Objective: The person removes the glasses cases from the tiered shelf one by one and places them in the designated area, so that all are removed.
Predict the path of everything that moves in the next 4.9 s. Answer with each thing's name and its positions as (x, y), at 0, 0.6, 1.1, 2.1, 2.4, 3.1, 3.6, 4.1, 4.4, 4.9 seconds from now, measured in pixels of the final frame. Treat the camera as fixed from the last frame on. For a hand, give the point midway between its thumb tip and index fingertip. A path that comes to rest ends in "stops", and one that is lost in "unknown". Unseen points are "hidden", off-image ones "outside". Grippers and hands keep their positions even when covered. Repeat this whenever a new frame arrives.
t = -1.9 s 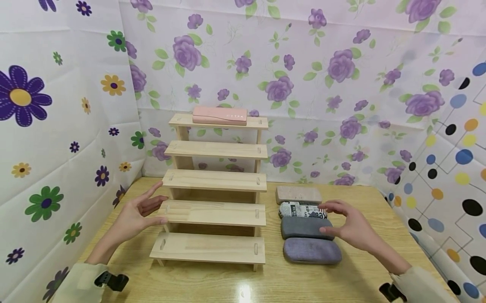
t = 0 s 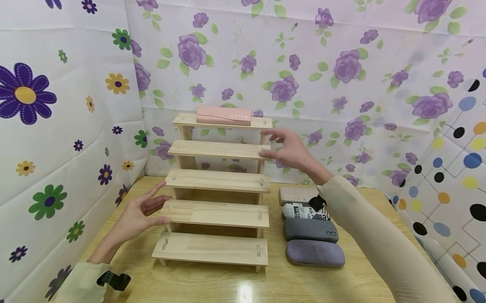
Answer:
pink glasses case: (223, 116) (223, 116) (224, 115) (231, 118) (231, 118) (235, 119) (239, 121) (249, 128) (253, 136) (260, 148)
right hand: (256, 144) (247, 122) (243, 116) (245, 119) (245, 120) (249, 120) (254, 123) (264, 130) (267, 138) (275, 149)

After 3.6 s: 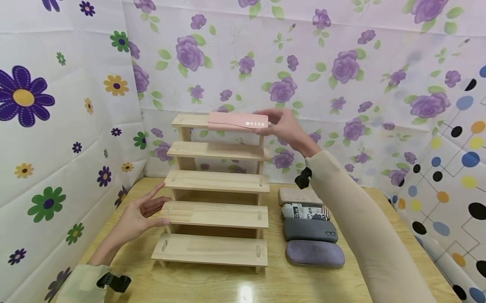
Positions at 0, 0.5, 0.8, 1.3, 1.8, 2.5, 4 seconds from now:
pink glasses case: (238, 122) (247, 129) (252, 137) (259, 149) (264, 159) (277, 173) (329, 197)
right hand: (253, 124) (263, 131) (266, 138) (274, 150) (279, 159) (292, 173) (343, 198)

